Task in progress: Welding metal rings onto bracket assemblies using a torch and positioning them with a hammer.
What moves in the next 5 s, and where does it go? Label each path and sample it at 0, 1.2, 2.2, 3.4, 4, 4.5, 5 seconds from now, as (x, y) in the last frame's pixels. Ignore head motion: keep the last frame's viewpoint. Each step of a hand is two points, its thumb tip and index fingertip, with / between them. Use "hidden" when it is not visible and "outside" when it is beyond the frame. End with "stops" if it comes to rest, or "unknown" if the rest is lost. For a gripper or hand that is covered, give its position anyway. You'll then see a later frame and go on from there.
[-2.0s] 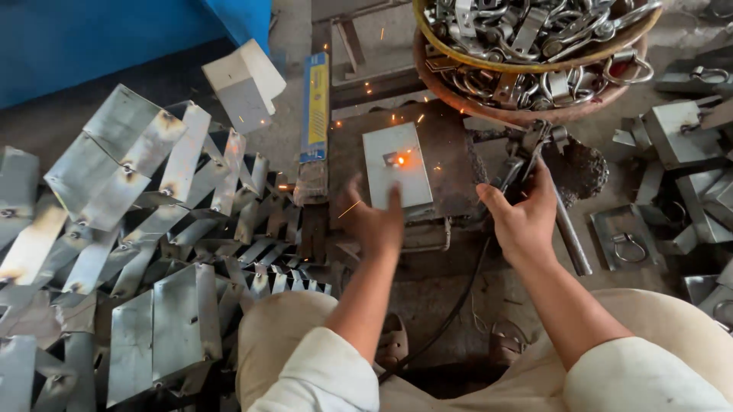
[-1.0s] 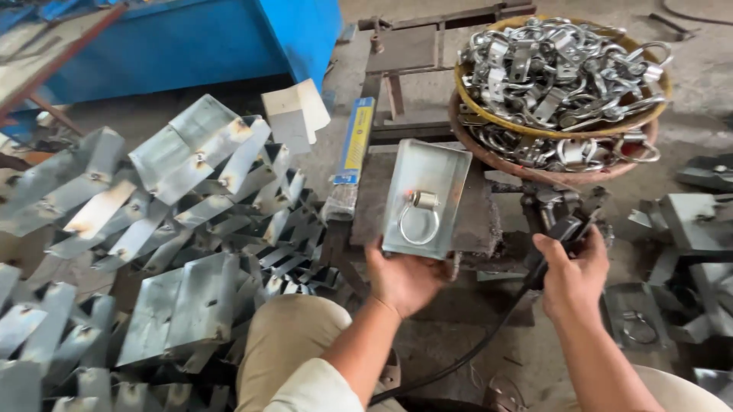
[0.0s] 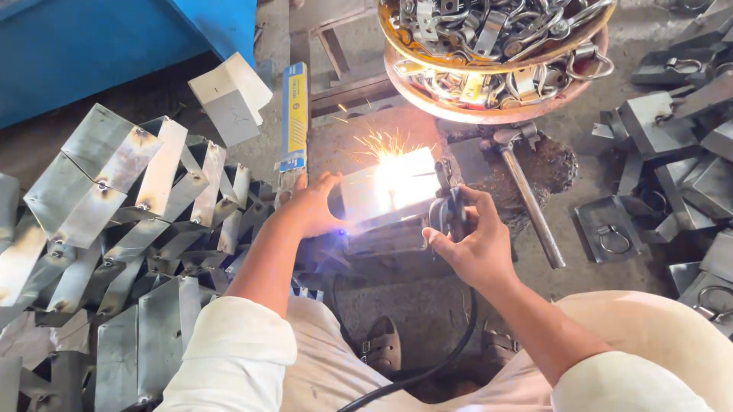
black welding electrode holder: (448, 206) (454, 208) (379, 247) (372, 249) (532, 193) outside outside
sheet metal tray bracket: (392, 190) (393, 184) (388, 196) (388, 196) (388, 196) (396, 201) (385, 227)
left hand: (351, 234)/(339, 175) (355, 235)/(338, 169) (425, 375)/(433, 330) (419, 381)/(433, 331) (403, 338)/(407, 295) (366, 246)/(350, 171) (383, 265)/(433, 213)
right hand: (427, 233)/(463, 190) (434, 222)/(462, 182) (400, 265)/(389, 238) (391, 264)/(381, 237) (548, 192)/(562, 154) outside outside

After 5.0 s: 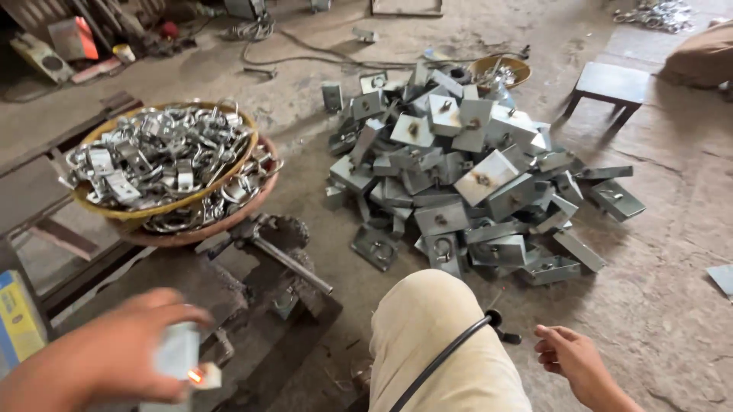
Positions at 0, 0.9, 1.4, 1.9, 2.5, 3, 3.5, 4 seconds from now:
sheet metal tray bracket: (178, 360) (428, 91) (428, 91) (428, 91) (428, 91) (428, 91) (428, 91) hidden
sheet metal tray bracket: hidden hidden hidden outside (232, 351) (232, 340) (234, 347) (236, 354)
steel ring with clasp: hidden hidden hidden hidden hidden hidden (277, 134) (215, 239)
right hand: (542, 329)/(536, 338) (449, 223)/(446, 225) unknown

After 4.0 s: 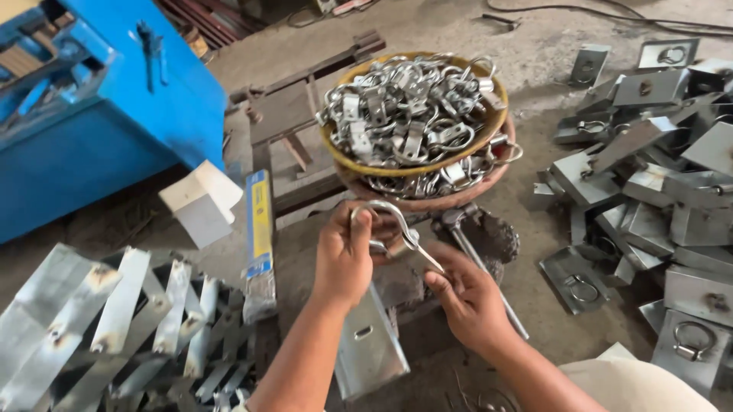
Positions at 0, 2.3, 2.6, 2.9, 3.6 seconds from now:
sheet metal tray bracket: (366, 341) (366, 341) (366, 341) (366, 341) (380, 315)
steel ring with clasp: (392, 231) (357, 300) (350, 295) (344, 305) (364, 299)
steel-handled hammer: (472, 254) hidden (436, 301) (444, 312) (468, 343)
left hand: (363, 210)/(374, 219) (341, 273)/(346, 271) (333, 273)/(336, 267) (331, 280)/(333, 275) (352, 286)/(342, 274)

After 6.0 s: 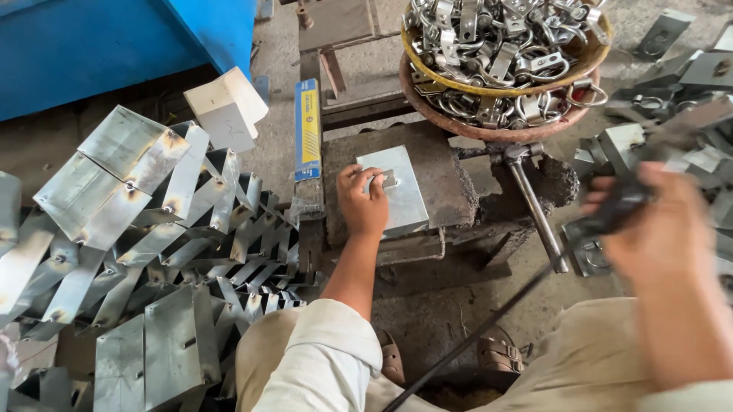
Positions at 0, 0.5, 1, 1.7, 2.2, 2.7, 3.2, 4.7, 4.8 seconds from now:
black welding electrode holder: (624, 200) (466, 211) (439, 220) (437, 222) (445, 213) (438, 219) (436, 217) (504, 196) (506, 199)
sheet metal tray bracket: (393, 191) (392, 191) (389, 191) (389, 193) (389, 192) (390, 190) (390, 190) (380, 181) (377, 178)
steel ring with clasp: (387, 180) (385, 183) (382, 183) (382, 184) (382, 184) (384, 183) hidden (375, 170) (373, 166)
left hand: (378, 177)/(378, 173) (378, 182)/(377, 177) (378, 182)/(376, 178) (378, 182)/(376, 179) (377, 183)/(366, 175) (379, 181)/(350, 171) (380, 180)/(348, 171) (422, 215)/(360, 197) (414, 211)/(356, 194)
right hand: (653, 176)/(635, 175) (439, 233)/(477, 195) (416, 241)/(452, 204) (415, 244)/(451, 207) (420, 236)/(458, 201) (416, 242)/(453, 203) (413, 243)/(451, 202) (486, 228)/(519, 182) (492, 232)/(524, 186)

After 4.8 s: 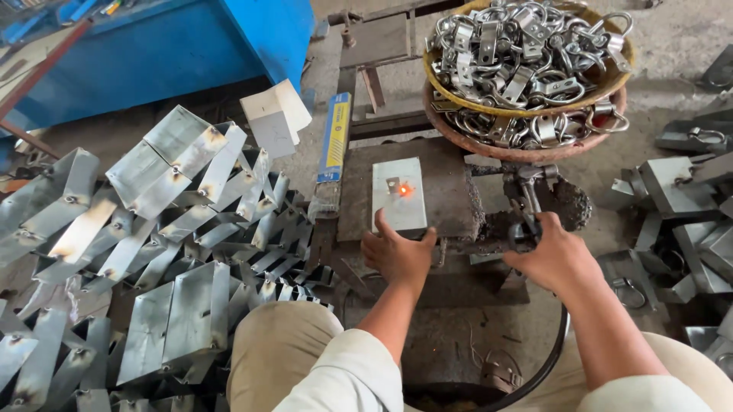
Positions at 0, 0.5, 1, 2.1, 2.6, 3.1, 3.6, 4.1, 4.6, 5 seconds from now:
black welding electrode holder: (526, 225) (562, 202) (494, 233) (484, 240) (479, 243) (505, 213) (390, 271) (391, 266) (380, 271) (393, 267)
sheet metal tray bracket: (399, 197) (399, 205) (416, 215) stops
steel ring with clasp: (395, 185) (396, 226) (413, 209) hidden hidden (413, 198) stops
left hand: (431, 231)/(377, 211) (356, 236)/(402, 229) (379, 252)/(373, 187) (424, 330)/(422, 306) (428, 338)/(428, 318) (437, 346)/(441, 322) (432, 367)/(442, 329) (422, 363)/(440, 331) (428, 365)/(445, 328) (430, 366)/(442, 328)
right hand: (507, 257)/(546, 214) (537, 225)/(582, 185) (483, 254)/(506, 217) (475, 260)/(487, 230) (470, 264)/(482, 231) (502, 234)/(525, 189) (397, 297)/(395, 265) (396, 288)/(397, 256) (387, 294)/(384, 261) (398, 287)/(398, 256)

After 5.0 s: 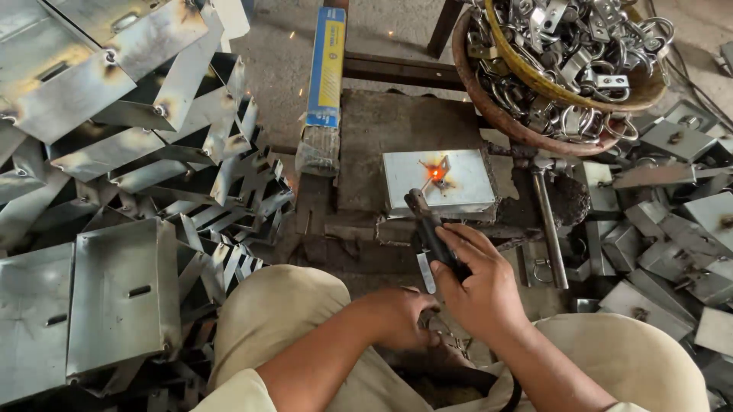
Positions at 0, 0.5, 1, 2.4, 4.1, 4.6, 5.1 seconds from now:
black welding electrode holder: (434, 240) (434, 234) (438, 236) outside hidden hidden hidden
left hand: (436, 346)/(434, 305) (430, 342)/(429, 308) (426, 341)/(426, 307) (387, 164)/(400, 89) outside/(286, 411) outside outside
right hand: (438, 264)/(442, 228) (441, 261)/(443, 224) (442, 259)/(445, 223) outside (508, 253)/(507, 245) unknown

